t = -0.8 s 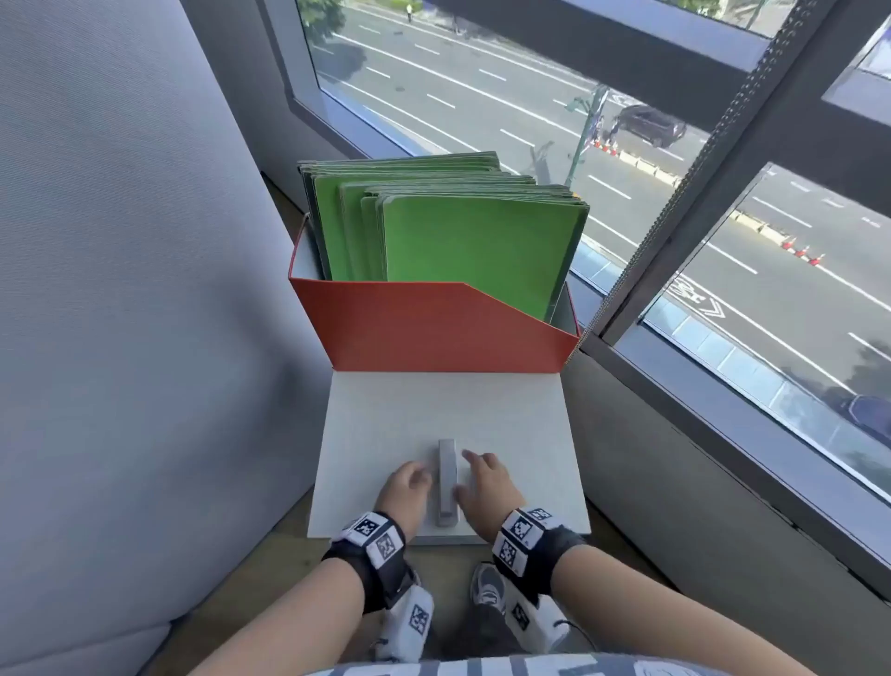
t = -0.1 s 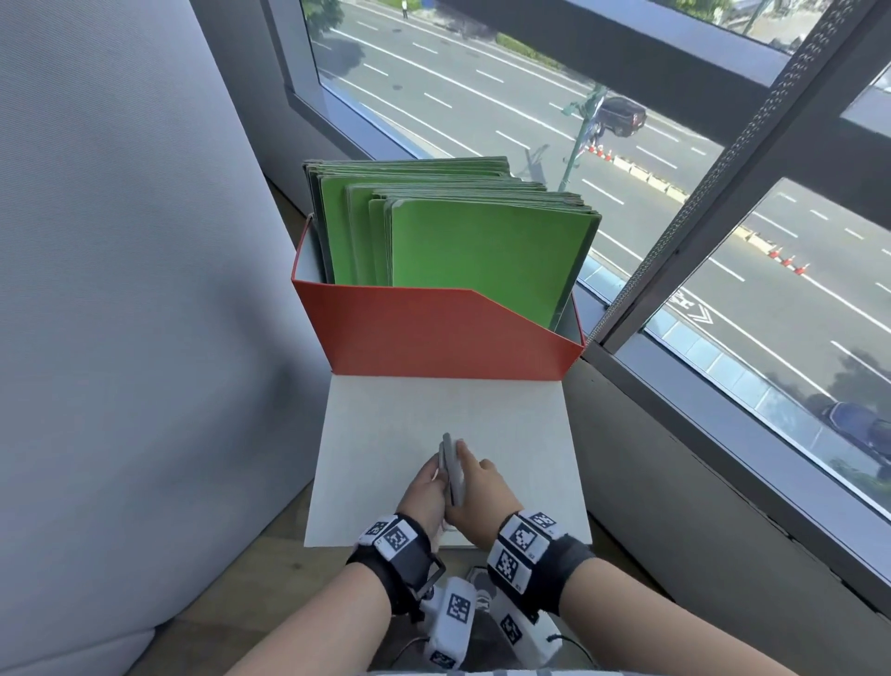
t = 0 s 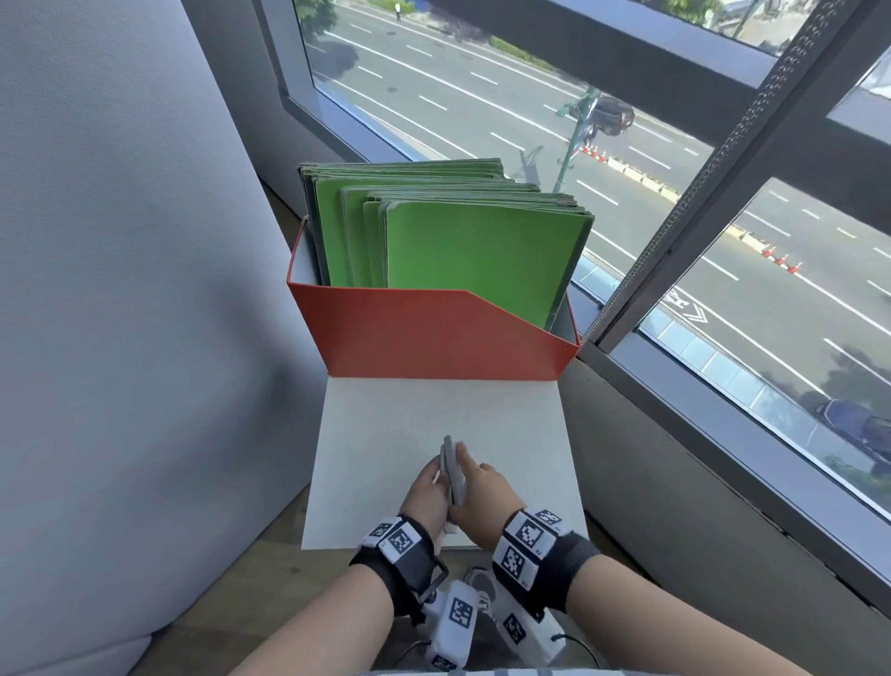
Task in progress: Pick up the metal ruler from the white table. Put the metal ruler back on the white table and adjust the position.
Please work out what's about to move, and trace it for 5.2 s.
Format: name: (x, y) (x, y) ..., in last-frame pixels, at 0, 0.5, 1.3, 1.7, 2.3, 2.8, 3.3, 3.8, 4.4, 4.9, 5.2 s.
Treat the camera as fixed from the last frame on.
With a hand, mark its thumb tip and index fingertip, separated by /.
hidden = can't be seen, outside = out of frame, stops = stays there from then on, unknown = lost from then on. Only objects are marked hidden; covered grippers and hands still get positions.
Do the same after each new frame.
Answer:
left hand: (446, 470)/(460, 450) (443, 491)/(466, 478) (433, 499)/(446, 477) (443, 500)/(456, 476) (454, 492)/(469, 477) (453, 486)/(467, 473) (447, 486)/(463, 468) (455, 505)/(473, 487) (432, 487)/(454, 468) (464, 440)/(477, 458) (464, 448)/(470, 451)
right hand: (451, 497)/(462, 435) (483, 414)/(488, 428) (472, 501)/(477, 468) (479, 506)/(479, 485) (470, 479)/(473, 469) (464, 487)/(462, 479) (458, 504)/(453, 496) (476, 390)/(483, 389) (454, 412)/(449, 397) (459, 501)/(457, 481) (463, 483)/(464, 503)

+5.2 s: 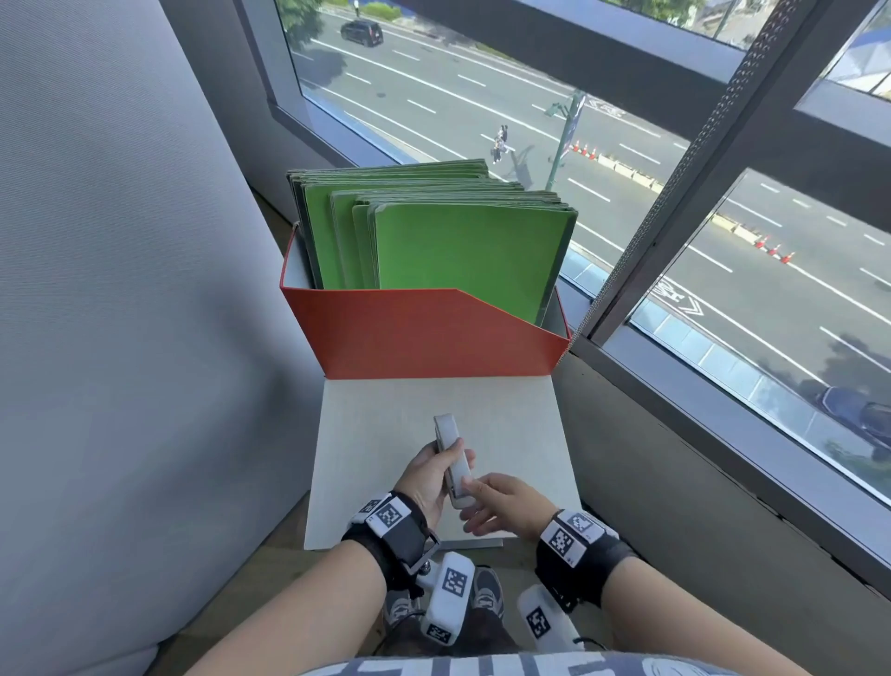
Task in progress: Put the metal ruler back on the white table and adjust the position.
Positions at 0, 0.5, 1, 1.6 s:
grey metal stapler: (454, 460) (459, 471) (512, 431) (534, 411)
left hand: (461, 444)/(466, 446) (466, 455)/(469, 459) (523, 438)/(522, 427) (544, 424)/(534, 413)
right hand: (460, 478)/(462, 497) (458, 492)/(459, 510) (513, 454)/(505, 442) (535, 427)/(536, 439)

